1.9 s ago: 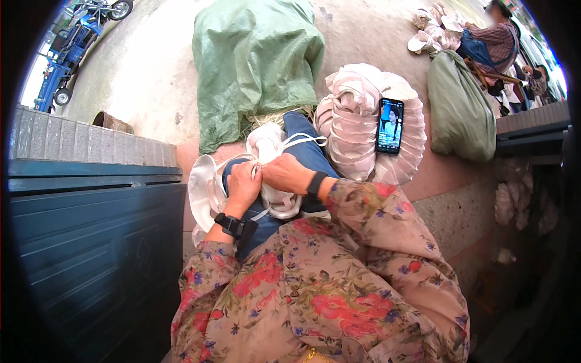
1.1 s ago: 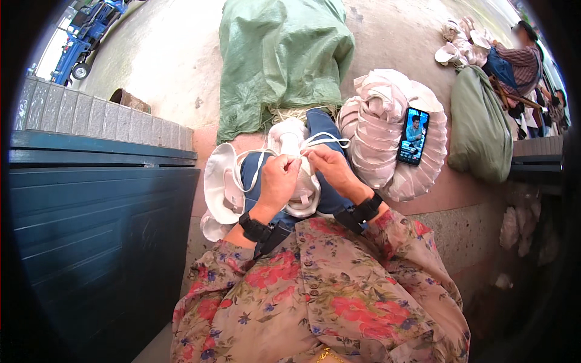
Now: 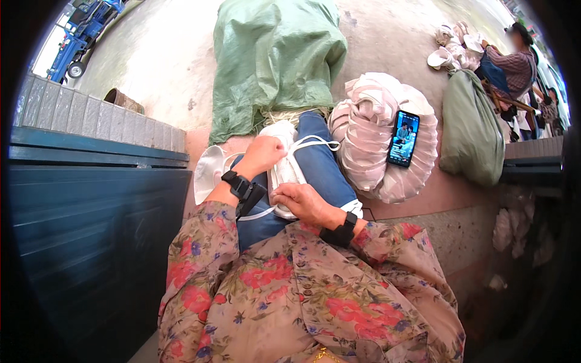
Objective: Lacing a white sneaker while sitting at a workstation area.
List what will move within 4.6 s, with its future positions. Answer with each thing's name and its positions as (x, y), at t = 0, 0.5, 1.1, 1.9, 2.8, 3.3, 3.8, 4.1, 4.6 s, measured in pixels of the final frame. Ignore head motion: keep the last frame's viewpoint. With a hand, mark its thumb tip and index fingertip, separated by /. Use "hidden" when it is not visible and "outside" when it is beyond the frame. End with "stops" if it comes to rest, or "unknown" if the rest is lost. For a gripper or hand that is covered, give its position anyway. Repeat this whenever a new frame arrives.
white shoelace: (292, 154) (300, 147) (347, 117) (353, 113) (327, 102) (345, 83) (295, 148) (292, 162) (297, 162)
left hand: (284, 153)/(280, 151) (292, 149)/(290, 143) (278, 127)/(278, 125) (274, 158)/(270, 158) (282, 150)/(278, 147) (261, 139)/(261, 140) (168, 105)/(174, 102) (91, 189)/(92, 196) (271, 168)/(270, 176)
right hand: (277, 200)/(275, 199) (284, 186)/(281, 187) (446, 3)/outside outside unknown

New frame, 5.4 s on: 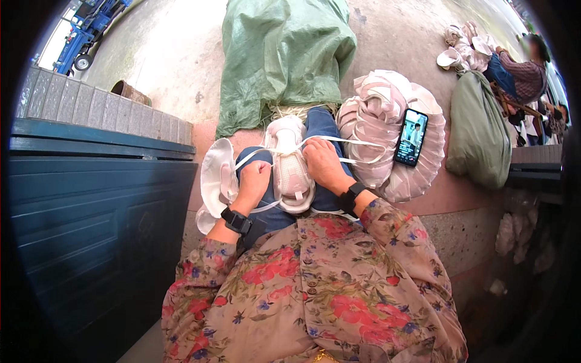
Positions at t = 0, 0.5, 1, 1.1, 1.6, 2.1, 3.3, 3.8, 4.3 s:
white shoelace: (295, 152) (294, 153) (298, 149) (298, 150) (296, 152) (298, 152) (306, 147) (306, 161) (301, 159)
left hand: (267, 166)/(269, 168) (267, 163)/(267, 165) (280, 168)/(272, 166) (281, 171)/(272, 167) (273, 168)/(273, 164) (271, 152)/(270, 151) (298, 151)/(302, 135) (272, 152)/(277, 144) (269, 167)/(268, 169)
right hand: (308, 158)/(306, 152) (302, 160)/(301, 158) (306, 162)/(307, 160) (303, 165)/(306, 162) (305, 165)/(305, 163) (305, 159)/(304, 160) (341, 137)/(335, 117) (452, 105)/(449, 124) (294, 181)/(294, 180)

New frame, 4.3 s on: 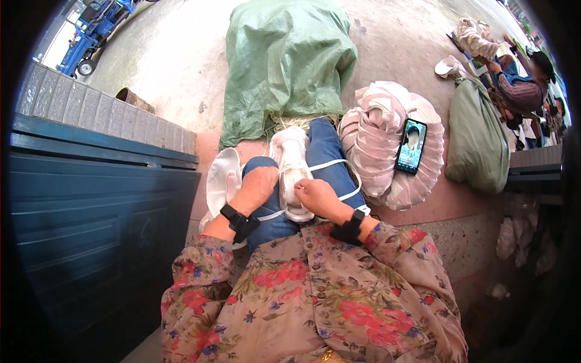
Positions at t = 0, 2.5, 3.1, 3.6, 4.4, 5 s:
left hand: (273, 177)/(272, 178) (143, 146)/(147, 151) (284, 175)/(282, 182) (278, 181)/(282, 183) (277, 180)/(275, 181) (285, 188)/(277, 187)
right hand: (298, 190)/(297, 189) (438, 155)/(431, 153) (320, 179)/(319, 175) (315, 176)/(315, 171) (313, 175)/(316, 172) (305, 182)/(314, 177)

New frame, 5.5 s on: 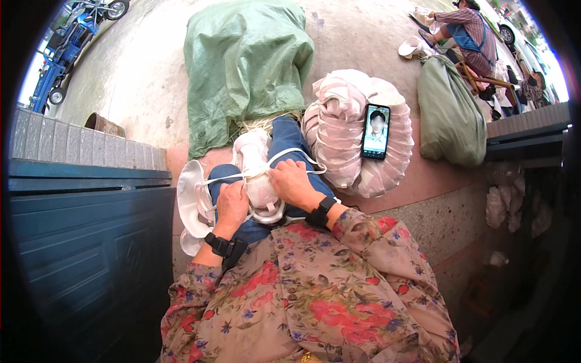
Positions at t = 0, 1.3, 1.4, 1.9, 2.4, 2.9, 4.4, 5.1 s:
white shoelace: (261, 171) (297, 162) (301, 165) (289, 170) (276, 175) (280, 175) (334, 181) (275, 176)
left hand: (245, 189)/(245, 187) (274, 164)/(268, 151) (277, 166)/(269, 153) (247, 169)/(250, 164) (239, 180)/(240, 180) (243, 184)/(242, 186) (260, 182)/(263, 177) (228, 166)/(231, 174)
right hand: (277, 180)/(275, 178) (393, 126)/(387, 122) (467, 106)/(456, 103) (499, 110)/(483, 109) (274, 193)/(277, 201) (255, 188)/(255, 187) (486, 182)/(480, 187) (413, 154)/(404, 153)

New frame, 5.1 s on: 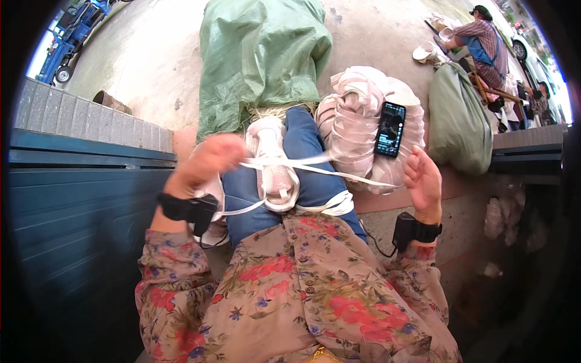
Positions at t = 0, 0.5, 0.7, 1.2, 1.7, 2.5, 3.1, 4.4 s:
white shoelace: (290, 163) (263, 168) (271, 164) (268, 164) (263, 163) (264, 167) (252, 163) (266, 164)
left hand: (241, 151)/(244, 159) (112, 159)/(115, 153) (190, 159)/(189, 150) (263, 177)/(264, 177) (258, 180)/(258, 177) (259, 175)/(260, 174) (239, 165)/(241, 167) (265, 168)/(267, 174)
right hand: (424, 150)/(416, 149) (341, 169)/(336, 172) (312, 180)/(310, 179) (281, 174)/(281, 173) (274, 175)/(275, 175) (271, 170)/(271, 168) (261, 176)/(258, 171) (283, 150)/(281, 155)

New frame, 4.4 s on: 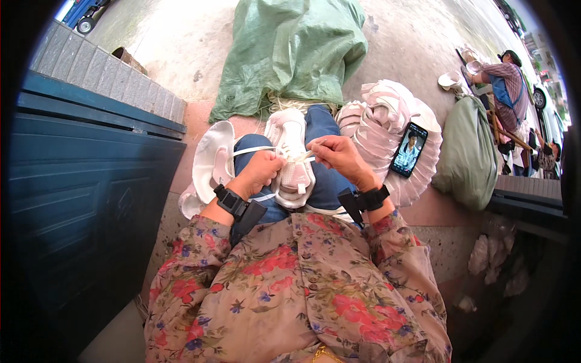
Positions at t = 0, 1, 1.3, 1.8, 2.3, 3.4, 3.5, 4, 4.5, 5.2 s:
white shoelace: (290, 156) (286, 151) (288, 151) (286, 151) (285, 150) (300, 163) (299, 163) (287, 162) (278, 162) (282, 161)
left hand: (285, 160)/(286, 166) (297, 162)/(294, 170) (297, 167)/(295, 173) (297, 164)/(292, 171) (293, 161)/(288, 168) (131, 137)/(136, 137) (131, 143)/(136, 143) (266, 159)/(268, 151) (263, 167)/(262, 155) (267, 166)/(262, 166)
right hand: (312, 147)/(308, 151) (308, 163)/(309, 162) (311, 152)/(310, 152) (304, 157)/(303, 154) (301, 156)/(300, 150) (469, 192)/(472, 188) (456, 191)/(458, 186) (307, 165)/(297, 157) (297, 166)/(293, 162) (303, 163)/(296, 158)

